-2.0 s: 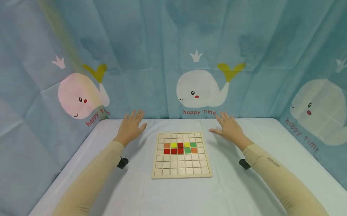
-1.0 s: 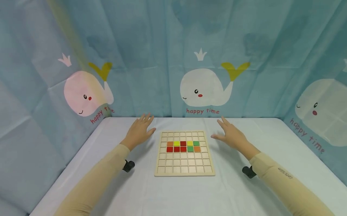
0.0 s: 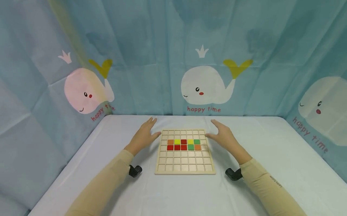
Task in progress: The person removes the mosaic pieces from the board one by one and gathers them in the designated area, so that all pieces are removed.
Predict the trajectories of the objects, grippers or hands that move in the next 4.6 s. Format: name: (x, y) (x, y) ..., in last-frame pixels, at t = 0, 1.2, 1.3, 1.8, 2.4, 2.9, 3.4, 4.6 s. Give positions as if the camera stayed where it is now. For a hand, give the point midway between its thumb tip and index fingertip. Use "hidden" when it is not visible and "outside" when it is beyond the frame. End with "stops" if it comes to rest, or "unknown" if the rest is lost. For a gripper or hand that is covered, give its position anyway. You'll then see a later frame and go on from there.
left hand: (154, 126) (155, 134) (156, 135) (156, 139) (157, 143) stops
right hand: (206, 128) (198, 135) (199, 136) (197, 137) (198, 138) (197, 140) stops

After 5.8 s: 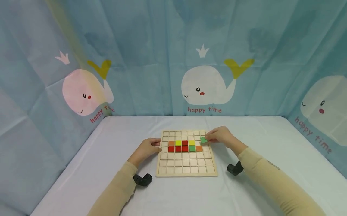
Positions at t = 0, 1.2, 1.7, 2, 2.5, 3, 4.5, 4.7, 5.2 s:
green square mosaic tile: (204, 140) (214, 140) (219, 139) (221, 138) (225, 138) stops
right hand: (202, 137) (213, 138) (218, 137) (220, 137) (225, 137) stops

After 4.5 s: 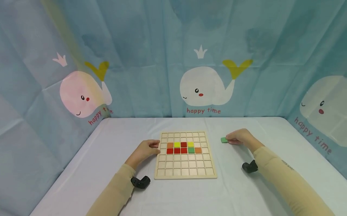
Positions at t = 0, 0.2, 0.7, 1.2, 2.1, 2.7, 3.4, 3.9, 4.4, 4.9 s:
right hand: (224, 139) (224, 139) (225, 139) (224, 139) (225, 138) (225, 137) (218, 134) (212, 136) (207, 137) (203, 138)

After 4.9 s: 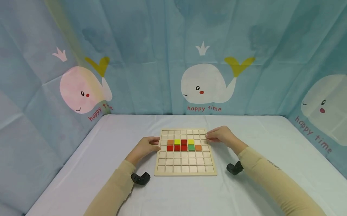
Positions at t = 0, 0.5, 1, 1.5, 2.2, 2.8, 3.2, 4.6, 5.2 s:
right hand: (204, 135) (198, 138) (195, 141) (193, 141) (190, 141) stops

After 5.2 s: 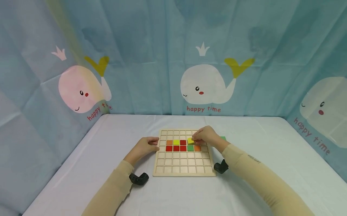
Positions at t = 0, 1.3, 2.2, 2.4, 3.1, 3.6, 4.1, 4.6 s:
yellow square mosaic tile: (191, 141) (198, 139) (207, 139) (209, 138) (220, 137) (224, 138) (228, 137) (235, 138)
right hand: (189, 139) (197, 137) (206, 136) (208, 136) (218, 136) (223, 136) (228, 136) (236, 137)

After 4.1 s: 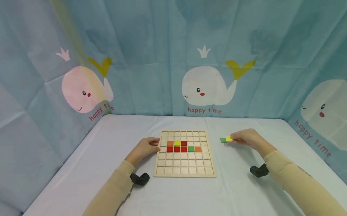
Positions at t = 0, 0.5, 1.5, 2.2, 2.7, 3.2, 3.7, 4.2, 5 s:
yellow square mosaic tile: (229, 139) (235, 140) stops
right hand: (229, 137) (236, 139) (236, 139) (238, 139) (238, 139) (234, 136) (226, 136) (219, 134) (204, 135)

